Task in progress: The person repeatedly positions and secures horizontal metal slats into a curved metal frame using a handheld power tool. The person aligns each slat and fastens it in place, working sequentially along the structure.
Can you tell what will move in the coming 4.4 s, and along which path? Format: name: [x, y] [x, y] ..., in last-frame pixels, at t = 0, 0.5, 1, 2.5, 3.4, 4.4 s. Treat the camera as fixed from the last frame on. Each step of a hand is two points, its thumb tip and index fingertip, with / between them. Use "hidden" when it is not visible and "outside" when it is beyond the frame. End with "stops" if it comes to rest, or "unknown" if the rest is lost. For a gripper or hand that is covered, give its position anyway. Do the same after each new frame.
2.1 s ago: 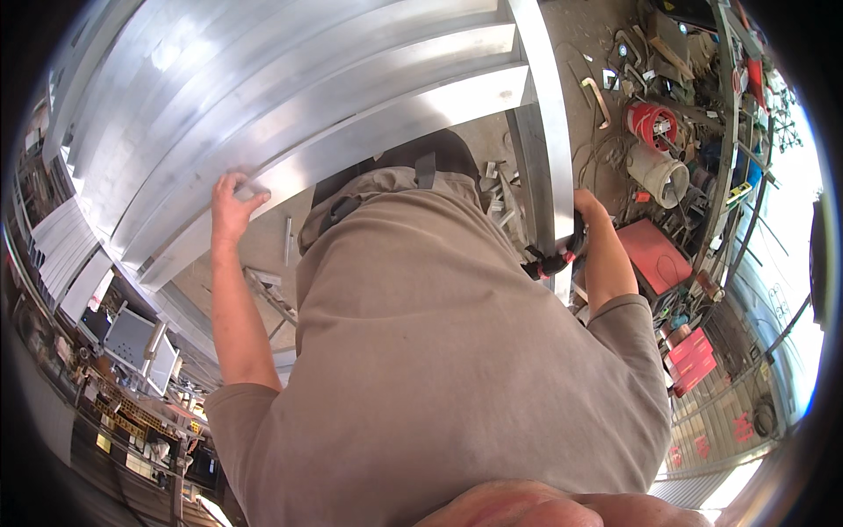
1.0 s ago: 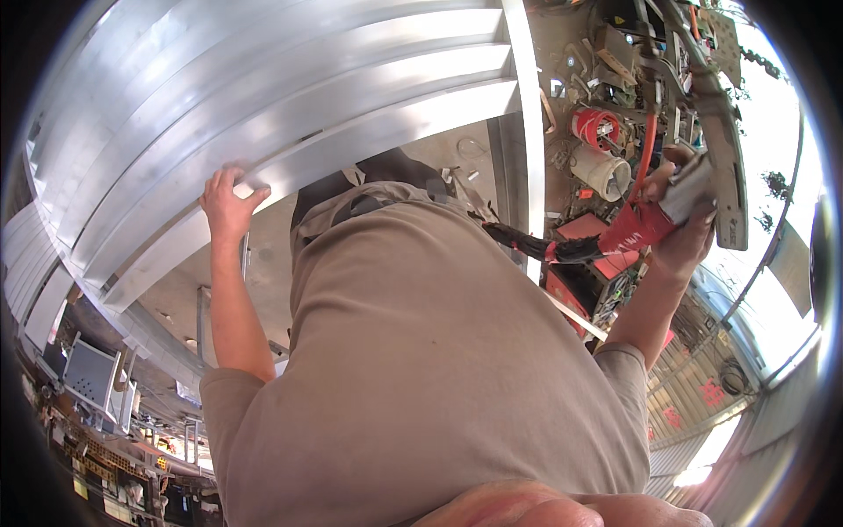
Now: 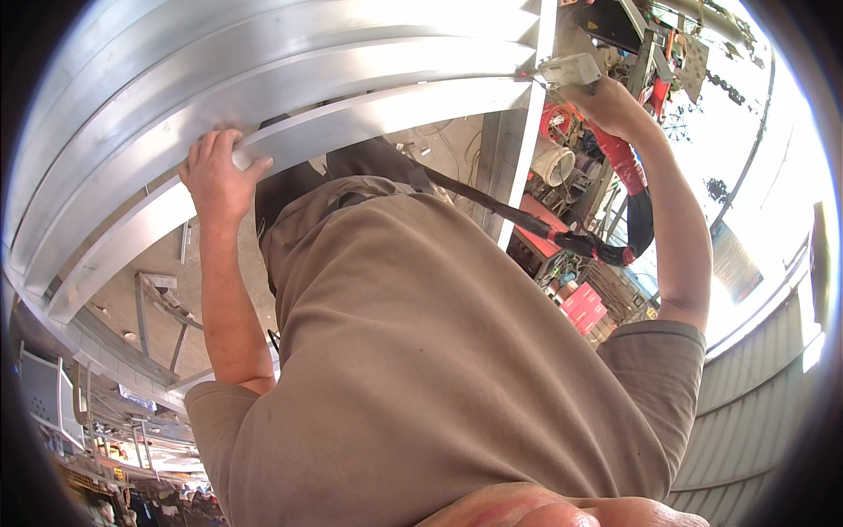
handheld welding gun with red-wrapped cable: [574, 74] [567, 71] [563, 65] [628, 114] [502, 177] hidden
left hand: [262, 162]/[237, 137] [263, 162]/[237, 137] [264, 162]/[237, 137] [261, 162]/[237, 137] [259, 131]/[224, 111] unknown
right hand: [567, 93]/[574, 89] [561, 91]/[571, 96] [555, 86]/[567, 92] [613, 126]/[615, 126] [497, 162]/[492, 168] [541, 158]/[554, 157]

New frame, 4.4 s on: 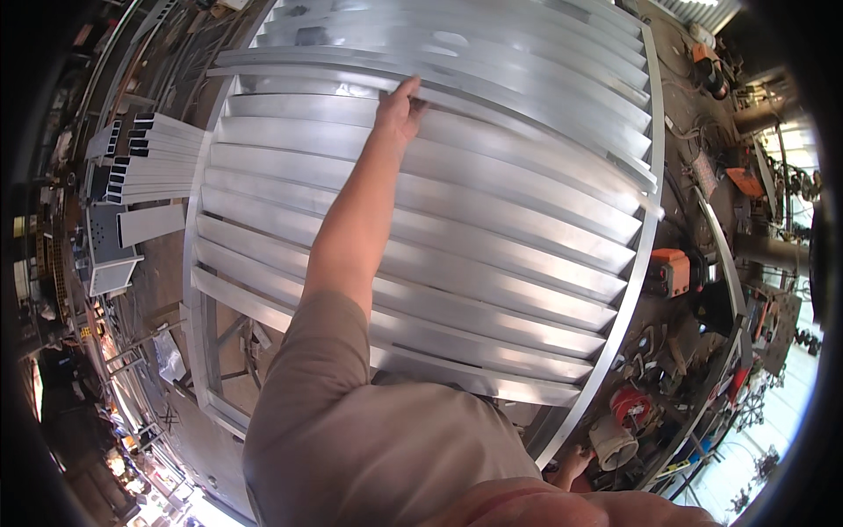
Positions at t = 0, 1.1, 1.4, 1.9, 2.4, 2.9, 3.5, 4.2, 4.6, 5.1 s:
long aluminum slat: [428, 96] [413, 368] [378, 378] [355, 385] [355, 358] [354, 348] [425, 387] stops
left hand: [412, 76]/[414, 82] [348, 416]/[421, 377] [328, 426]/[360, 382] [278, 381]/[293, 370] [309, 358]/[334, 344] [311, 346]/[334, 335] [392, 389]/[389, 363] [384, 382]/[379, 359] stops
right hand: [579, 446]/[592, 448] [636, 429]/[643, 421] [635, 427]/[634, 420] [633, 427]/[625, 430] [600, 408]/[604, 397] [585, 404]/[585, 395] [564, 410]/[574, 403] [544, 415]/[537, 409] stops

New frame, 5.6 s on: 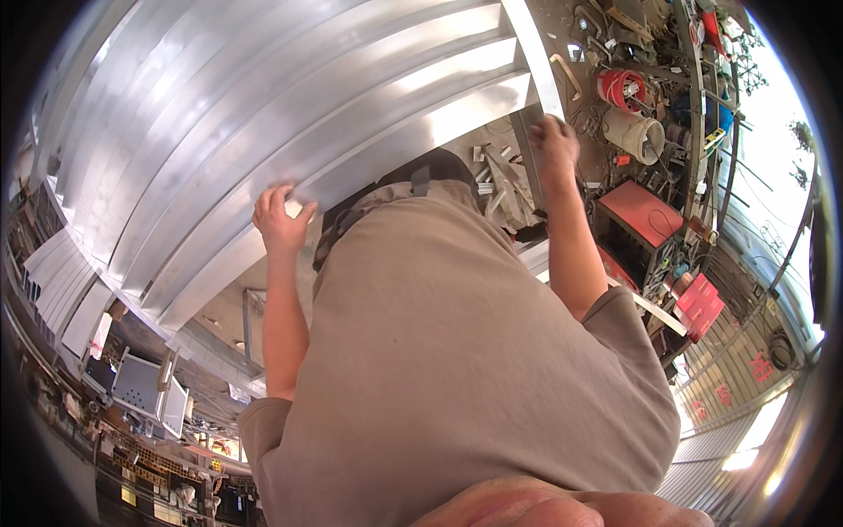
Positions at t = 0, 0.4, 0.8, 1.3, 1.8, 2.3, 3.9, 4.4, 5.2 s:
handheld welding gun with red-wrapped cable: hidden [577, 191] [568, 159] [690, 164] [599, 73] [558, 58] [539, 50] stops
long aluminum slat: [362, 166] [365, 164] [368, 163] [361, 163] [358, 169] [349, 176] [343, 180] stops
small aluminum spacer block: [292, 208] [288, 210] [285, 212] [291, 206] [298, 204] [304, 202] stops
right hand: [547, 118]/[544, 118] [561, 167]/[560, 176] [554, 155]/[555, 160] [676, 168]/[672, 150] [588, 94]/[598, 99] [549, 82]/[567, 79] [536, 77]/[556, 71] stops

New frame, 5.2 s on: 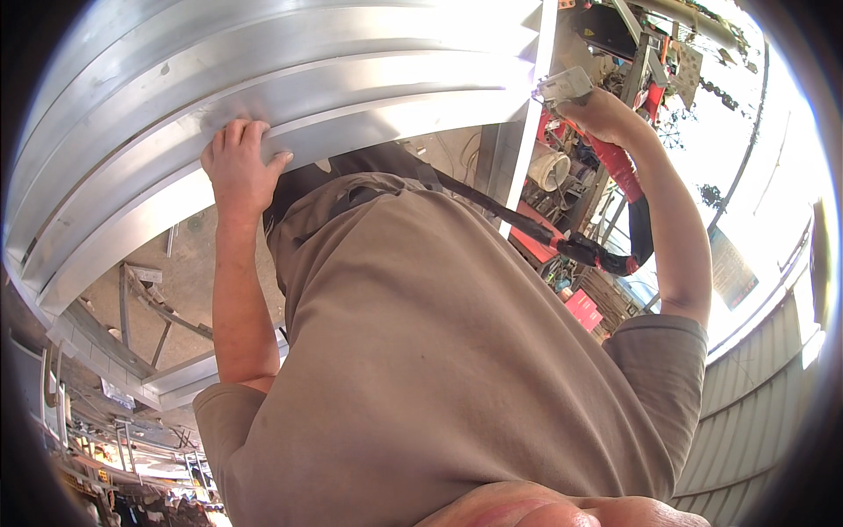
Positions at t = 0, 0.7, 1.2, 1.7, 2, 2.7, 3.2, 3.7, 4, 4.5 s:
handheld welding gun with red-wrapped cable: [566, 87] [584, 147] [507, 177] [500, 175] hidden hidden hidden hidden hidden hidden
long aluminum slat: [323, 137] [319, 137] [281, 155] stops
long aluminum slat: hidden hidden hidden hidden hidden outside [286, 35] [268, 65] [282, 51] [270, 137]
long aluminum slat: hidden hidden hidden hidden hidden outside [269, 20] [229, 34] [222, 49] [222, 49]
small aluminum spacer block: [269, 150] [257, 152] [247, 137] hidden hidden hidden hidden hidden hidden hidden
left hand: [281, 156]/[264, 127] [271, 157]/[254, 128] [265, 143]/[247, 138] unknown
right hand: [562, 107]/[566, 110] [572, 147]/[571, 145] [501, 162]/[496, 170] [488, 176]/[489, 184] [495, 181]/[490, 187] [596, 13]/outside [512, 46]/[520, 20] [489, 68]/[511, 29] [571, 66]/[602, 44] [571, 113]/[586, 112]

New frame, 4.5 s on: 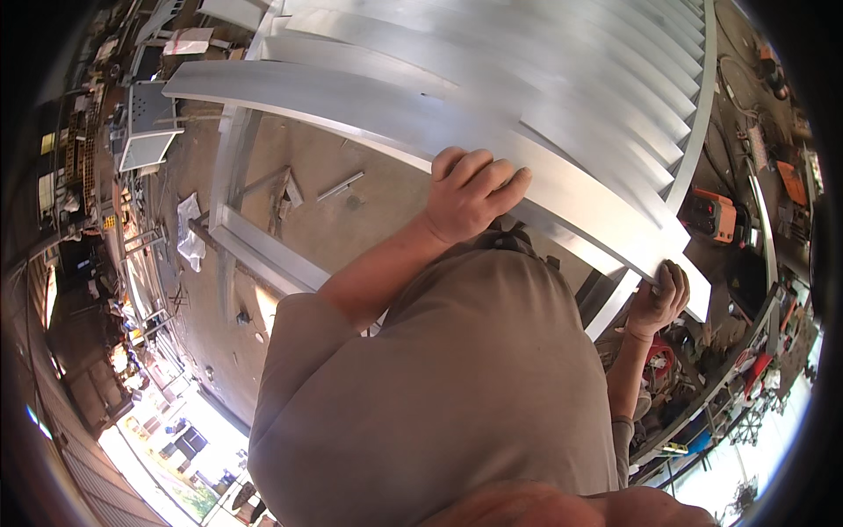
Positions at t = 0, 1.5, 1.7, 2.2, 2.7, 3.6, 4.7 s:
long aluminum slat: [448, 138] [408, 164] [409, 162] [408, 165] [406, 169] [400, 187] [458, 214]
small aluminum spacer block: hidden hidden hidden hidden [340, 140] [377, 167] [385, 170]
left hand: [505, 182]/[525, 175] [408, 182]/[433, 166] [412, 189]/[420, 176] [375, 163]/[381, 128] [347, 155]/[348, 128] [383, 182]/[377, 161] [394, 184]/[391, 160]
right hand: [652, 269]/[663, 265] [598, 259]/[601, 276] [583, 263]/[582, 272] [572, 260]/[588, 250] [575, 268]/[592, 257] [534, 255]/[551, 257] [574, 283]/[573, 299]

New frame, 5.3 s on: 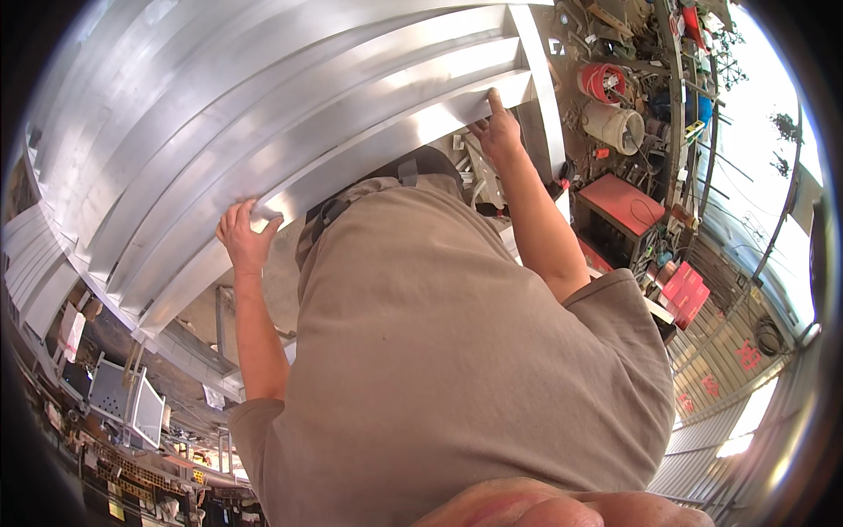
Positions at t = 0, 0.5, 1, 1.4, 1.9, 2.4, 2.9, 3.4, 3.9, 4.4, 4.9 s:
handheld welding gun with red-wrapped cable: hidden hidden hidden hidden [569, 169] [565, 169] [682, 161] [696, 120] [566, 54] [550, 51] [542, 47]
long aluminum slat: [345, 165] [344, 166] [344, 167] [346, 166] [346, 167] [347, 166] [347, 169] [339, 171] [335, 173] stops
right hand: [495, 91]/[484, 100] [494, 92]/[484, 100] [494, 91]/[485, 101] [493, 89]/[486, 97] [568, 136]/[577, 140] [539, 141]/[539, 147] [656, 170]/[655, 159] [703, 132]/[670, 95] [559, 76]/[574, 76] [543, 73]/[561, 70] [538, 69]/[555, 68]

